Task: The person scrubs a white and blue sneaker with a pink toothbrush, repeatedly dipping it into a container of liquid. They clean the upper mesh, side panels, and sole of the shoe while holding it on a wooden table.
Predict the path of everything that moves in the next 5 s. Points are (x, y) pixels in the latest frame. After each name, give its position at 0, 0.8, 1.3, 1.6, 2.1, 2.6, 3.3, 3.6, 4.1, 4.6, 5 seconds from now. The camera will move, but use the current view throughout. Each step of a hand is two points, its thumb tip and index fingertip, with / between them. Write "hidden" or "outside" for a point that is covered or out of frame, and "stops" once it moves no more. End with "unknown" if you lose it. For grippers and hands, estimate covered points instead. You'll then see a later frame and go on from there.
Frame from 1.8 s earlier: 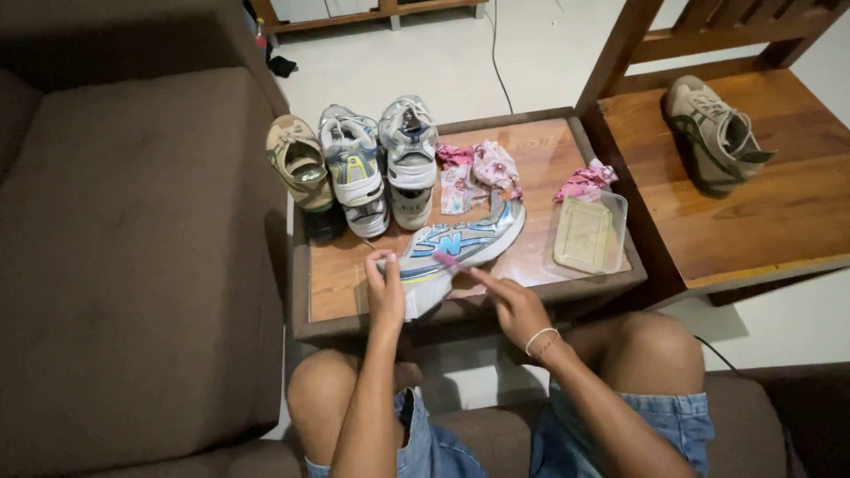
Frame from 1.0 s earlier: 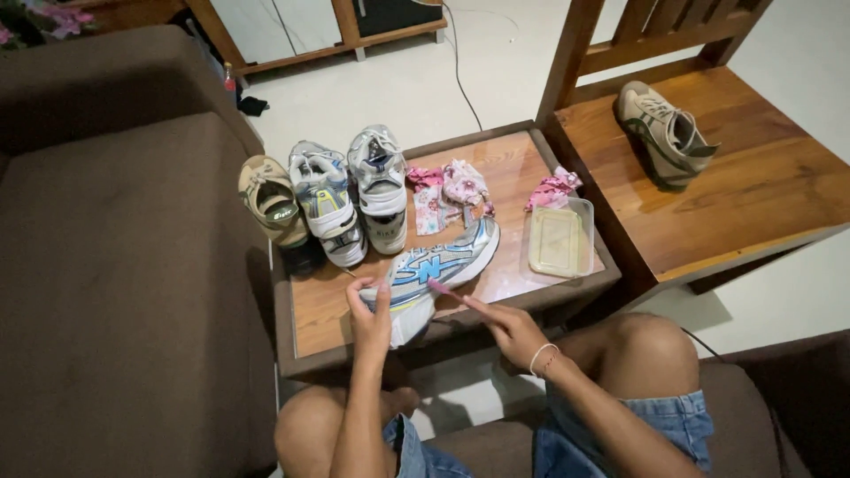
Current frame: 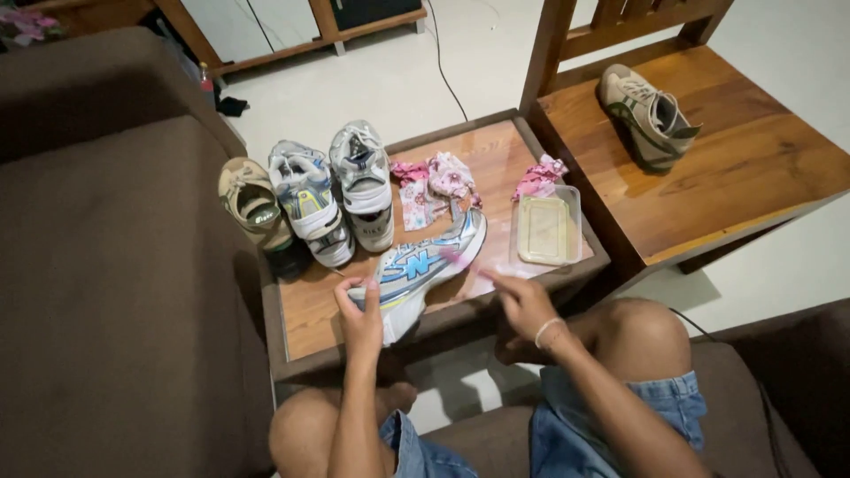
white and blue sneaker: (418, 271) (418, 279) (413, 278) (415, 277) (413, 279) (412, 279) (409, 283) (412, 289) (412, 285) (414, 283) (422, 281)
pink toothbrush: (466, 266) (566, 234) (466, 272) (461, 267) (457, 267) (476, 268) (463, 277) (489, 255) (442, 279) (452, 269) (451, 270)
left hand: (371, 281)/(357, 279) (364, 306)/(356, 291) (362, 292)/(358, 277) (364, 298)/(365, 275) (364, 295)/(353, 276) (360, 295)/(349, 280) (358, 295)/(346, 283) (331, 285)/(332, 289) (327, 285)/(343, 290) (318, 284)/(350, 298) (339, 283)/(371, 291)
right hand: (496, 289)/(482, 272) (569, 264)/(568, 238) (496, 300)/(475, 275) (486, 295)/(470, 277) (487, 296)/(463, 269) (502, 296)/(487, 283) (500, 309)/(474, 282) (514, 287)/(495, 258) (476, 314)/(451, 290) (487, 301)/(465, 275) (476, 306)/(454, 282)

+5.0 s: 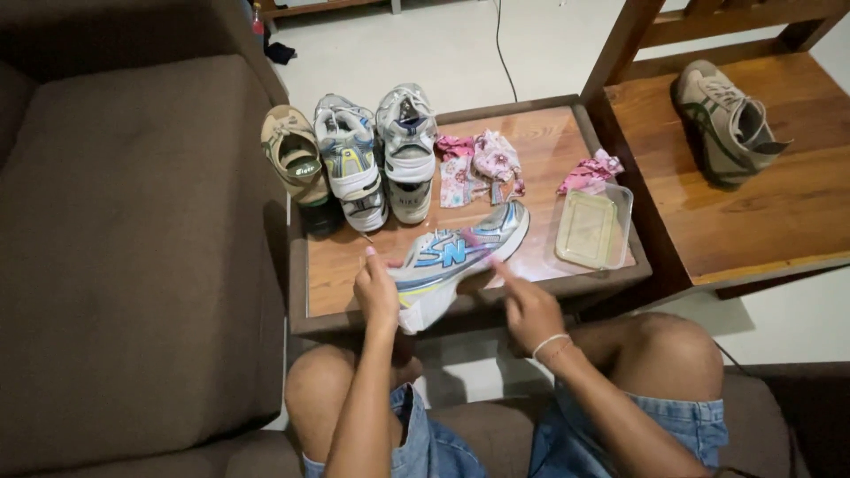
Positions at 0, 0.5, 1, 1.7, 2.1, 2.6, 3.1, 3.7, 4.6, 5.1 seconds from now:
pink toothbrush: (486, 254) (459, 288) (533, 232) (478, 268) (460, 281) (486, 270) (523, 240) (539, 229) (594, 226) (597, 231)
left hand: (369, 248)/(399, 261) (379, 253)/(399, 276) (380, 252)/(399, 273) (380, 252)/(398, 271) (382, 254)/(399, 273) (381, 253)/(399, 273) (380, 252)/(398, 271) (379, 253)/(400, 268) (414, 270)/(413, 293) (404, 277)/(399, 261)
right hand: (505, 295)/(487, 267) (491, 316)/(475, 303) (551, 271)/(544, 249) (506, 301)/(488, 284) (496, 307)/(474, 289) (509, 302)/(495, 291) (544, 278)/(532, 252) (557, 273)/(548, 243) (603, 264)/(595, 235) (601, 275)/(601, 242)

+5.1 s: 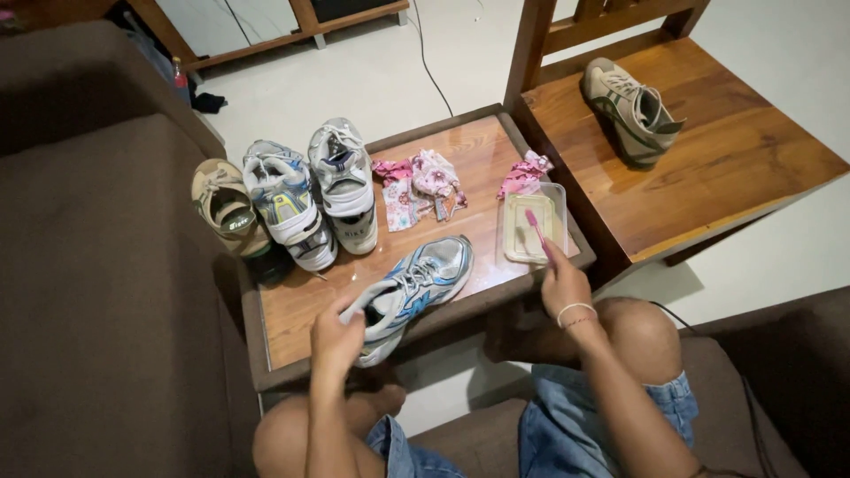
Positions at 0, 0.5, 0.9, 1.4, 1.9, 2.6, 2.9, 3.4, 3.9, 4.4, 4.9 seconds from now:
white and blue sneaker: (408, 291) (395, 276) (398, 278) (394, 267) (401, 267) (399, 271) (394, 264) (402, 267) (402, 266) (398, 262) (407, 262)
pink toothbrush: (538, 231) (454, 265) (449, 262) (450, 251) (398, 298) (433, 276) (419, 283) (469, 235) (436, 264) (463, 242) (545, 230)
left hand: (361, 311)/(354, 296) (339, 305)/(343, 284) (352, 323)/(353, 295) (352, 307)/(372, 284) (386, 318)/(340, 293) (386, 326)/(326, 313) (372, 320)/(323, 307) (365, 317)/(324, 301) (365, 314)/(322, 299) (362, 312)/(331, 287) (361, 299)/(345, 285)
right hand: (550, 272)/(544, 240) (479, 298)/(462, 277) (473, 294)/(460, 281) (477, 286)/(460, 262) (435, 316)/(414, 306) (462, 296)/(448, 285) (452, 304)/(436, 292) (485, 269)/(473, 249) (462, 286)/(444, 269) (478, 271)/(467, 248) (551, 264)/(550, 238)

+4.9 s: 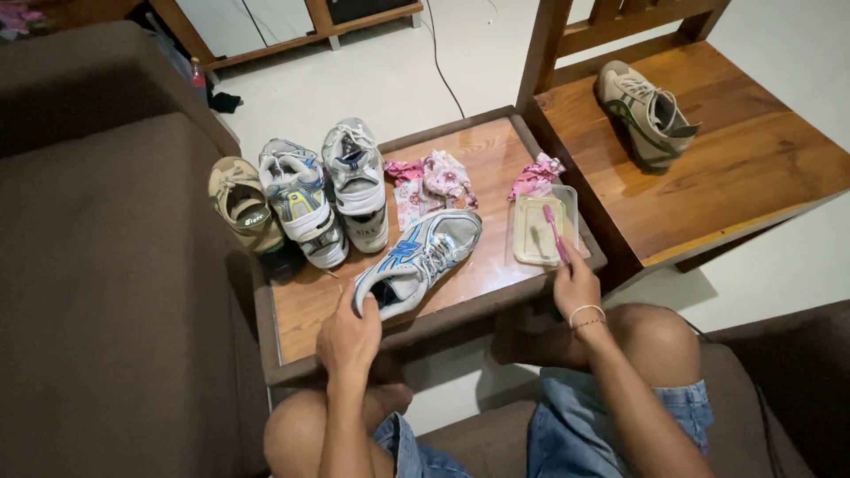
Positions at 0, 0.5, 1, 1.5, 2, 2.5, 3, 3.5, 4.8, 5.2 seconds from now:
white and blue sneaker: (417, 260) (405, 253) (429, 280) (428, 277) (419, 266) stops
pink toothbrush: (555, 231) (552, 239) (474, 263) (507, 248) (468, 274) (440, 251) (432, 271) (477, 262) (415, 281) (422, 268)
left hand: (371, 295)/(355, 282) (394, 306)/(368, 290) (399, 306)/(380, 305) (394, 293)/(375, 293) (378, 280)/(363, 263) (376, 279)/(356, 257) (365, 274)/(350, 251) (365, 274)/(351, 256) (342, 284)/(351, 274) (346, 286)/(353, 280)
right hand: (561, 266)/(560, 239) (558, 268)/(557, 243) (505, 297)/(483, 268) (537, 284)/(521, 259) (503, 309)/(480, 281) (472, 292)/(454, 263) (467, 304)/(447, 284) (510, 296)/(494, 285) (452, 308)/(429, 290) (456, 301)/(435, 282)

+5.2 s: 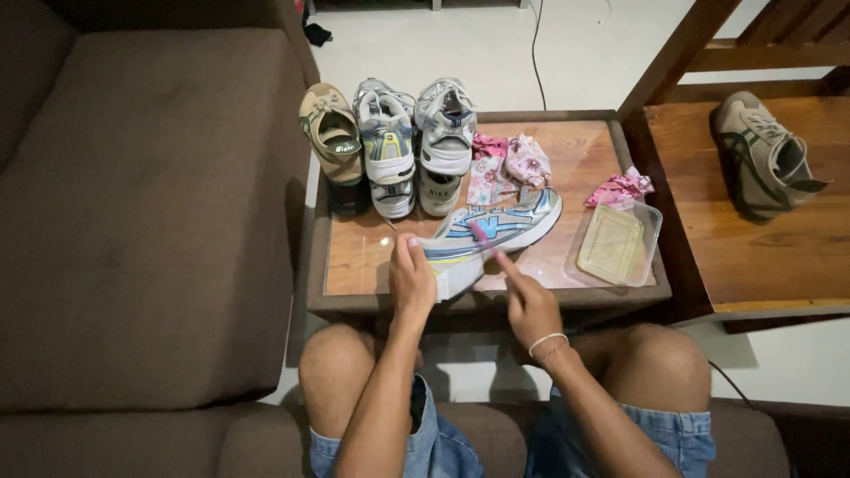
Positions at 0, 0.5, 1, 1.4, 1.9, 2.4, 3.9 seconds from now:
pink toothbrush: (489, 244) (476, 260) (481, 263) (511, 253) (503, 254) (492, 243) (571, 241)
left hand: (411, 240)/(416, 236) (409, 241)/(413, 238) (415, 243)/(416, 242) (429, 241)/(416, 237) (417, 244)/(417, 236) (410, 243)/(424, 234) (469, 254)/(426, 223)
right hand: (512, 287)/(498, 262) (502, 295)/(493, 283) (504, 297)/(489, 278) (536, 289)/(527, 276) (525, 300)/(516, 288) (512, 279)/(497, 257) (581, 270)/(575, 250)

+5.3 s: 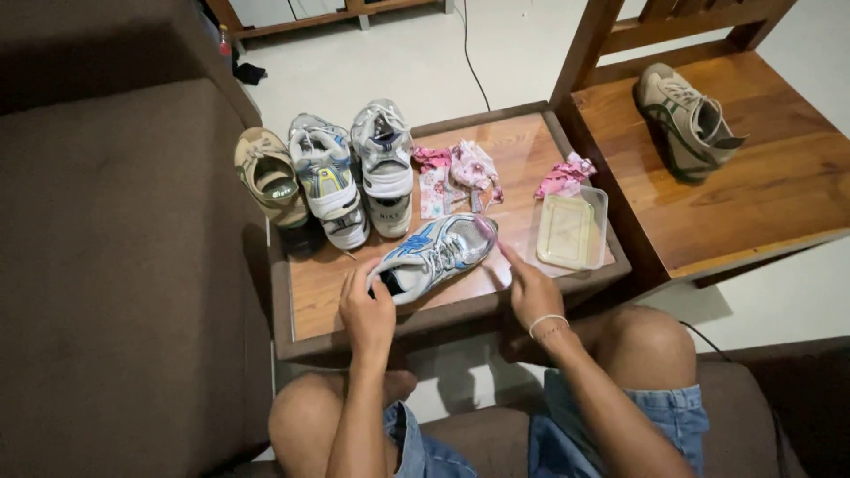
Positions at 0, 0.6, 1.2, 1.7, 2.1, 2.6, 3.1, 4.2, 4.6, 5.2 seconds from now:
pink toothbrush: (494, 238) (487, 255) (549, 216) (573, 241) (452, 266) (470, 259) (470, 256) (432, 287) (477, 250) (473, 246)
left hand: (376, 281)/(379, 261) (383, 294)/(384, 265) (375, 283)/(375, 258) (385, 288)/(388, 261) (401, 309)/(397, 284) (401, 306)/(391, 284) (402, 303)/(389, 280) (401, 298)/(383, 266) stops
right hand: (515, 275)/(503, 247) (509, 286)/(500, 274) (566, 262)/(556, 227) (580, 273)/(577, 247) (485, 298)/(471, 286) (487, 289)/(478, 279) (484, 286)/(473, 270) (476, 313)/(448, 293) (490, 276)/(482, 260) (491, 278)/(477, 253)

